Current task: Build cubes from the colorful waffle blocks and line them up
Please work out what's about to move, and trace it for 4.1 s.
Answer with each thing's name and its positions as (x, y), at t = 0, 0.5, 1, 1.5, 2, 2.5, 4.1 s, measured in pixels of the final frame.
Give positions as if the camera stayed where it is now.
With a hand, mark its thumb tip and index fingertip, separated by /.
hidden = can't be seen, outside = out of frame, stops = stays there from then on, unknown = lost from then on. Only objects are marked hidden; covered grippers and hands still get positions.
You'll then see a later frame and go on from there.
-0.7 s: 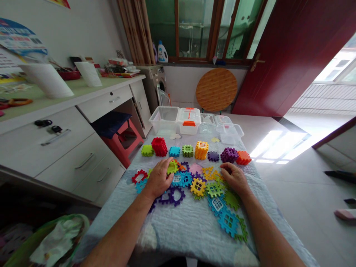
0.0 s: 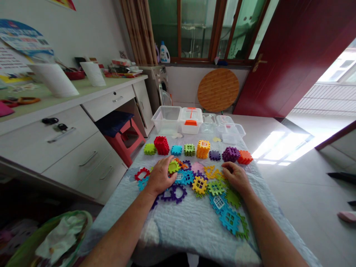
lime green waffle tile: (174, 166) (174, 166) (174, 165) (145, 146) (150, 146) stops
left hand: (174, 172)/(174, 157) (175, 171)/(174, 157) (175, 171)/(174, 157) (145, 152)/(149, 138) (148, 153)/(155, 139) (148, 152)/(150, 135) (175, 156)/(179, 154)

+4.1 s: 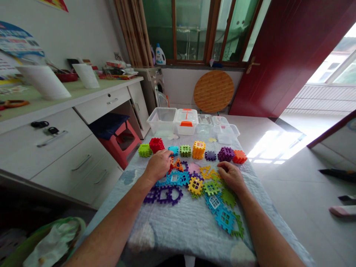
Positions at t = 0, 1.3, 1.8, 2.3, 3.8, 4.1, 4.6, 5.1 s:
blue tile with white lattice: (175, 178) (175, 178) (175, 178) (175, 178) hidden hidden (176, 169) (174, 168)

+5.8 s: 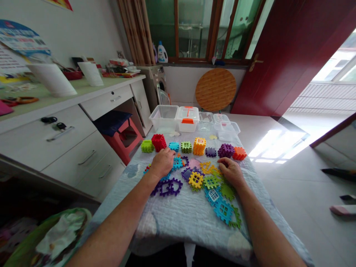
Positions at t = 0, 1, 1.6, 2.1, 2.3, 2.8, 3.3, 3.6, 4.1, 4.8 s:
blue tile with white lattice: (176, 163) (176, 162) (176, 162) (176, 148) (178, 142) (177, 146) (177, 146) (177, 145) hidden hidden
blue four-pane window tile: (176, 161) (177, 160) (177, 160) (176, 146) (178, 140) (177, 144) (177, 145) (174, 144) stops
left hand: (174, 156)/(176, 156) (179, 169)/(176, 157) (178, 169)/(176, 158) (176, 154)/(176, 144) (173, 146)/(178, 140) (172, 150)/(176, 143) (174, 154)/(177, 147) (176, 144)/(180, 140) (155, 158)/(157, 158) (155, 158)/(155, 157)

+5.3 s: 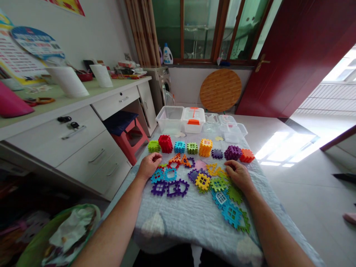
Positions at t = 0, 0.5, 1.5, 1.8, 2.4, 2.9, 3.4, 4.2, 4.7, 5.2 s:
blue four-pane window tile: (157, 176) (157, 176) (167, 162) (168, 162) (171, 171) (168, 169) (171, 165) (179, 171) stops
left hand: (162, 159)/(162, 158) (162, 159)/(162, 158) (164, 158)/(161, 158) (165, 159)/(164, 160) (169, 170)/(169, 169) (169, 177)/(175, 162) (173, 173)/(174, 161) (169, 172)/(168, 170) (173, 180)/(171, 167) (172, 178)/(173, 168)

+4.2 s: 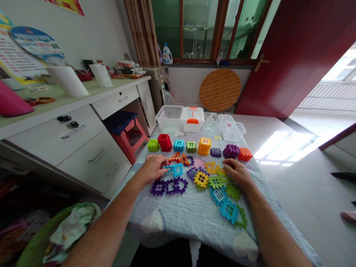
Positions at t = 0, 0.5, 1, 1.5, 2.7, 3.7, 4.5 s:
blue four-pane window tile: (177, 169) (177, 168) (177, 168) (179, 168) (183, 140) hidden (179, 142)
blue tile with large opening: (168, 168) (168, 170) (170, 171) (177, 171) (182, 143) hidden hidden
orange number-shaped piece: (176, 157) (176, 157) (176, 157) (176, 157) (176, 157) (176, 157) (179, 165)
left hand: (168, 170)/(167, 168) (172, 178)/(170, 165) (171, 176)/(172, 166) (177, 174)/(183, 164) (178, 145)/(181, 139) unknown

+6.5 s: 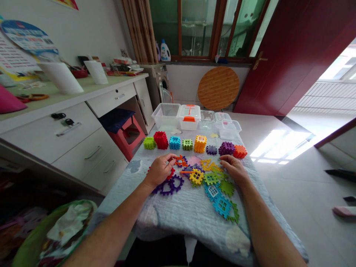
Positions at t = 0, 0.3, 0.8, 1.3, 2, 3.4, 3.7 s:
red cut-out waffle tile: hidden hidden hidden (155, 172) (155, 168) (173, 166) (175, 164)
red waffle tile with round hole: (170, 173) (170, 173) (170, 173) (170, 173) (170, 173) (173, 168) (175, 166)
left hand: (175, 160)/(178, 158) (173, 162)/(178, 156) (164, 173)/(173, 164) (153, 177)/(159, 168) (156, 173)/(158, 167) (178, 175)/(174, 161) (175, 170)/(175, 156)

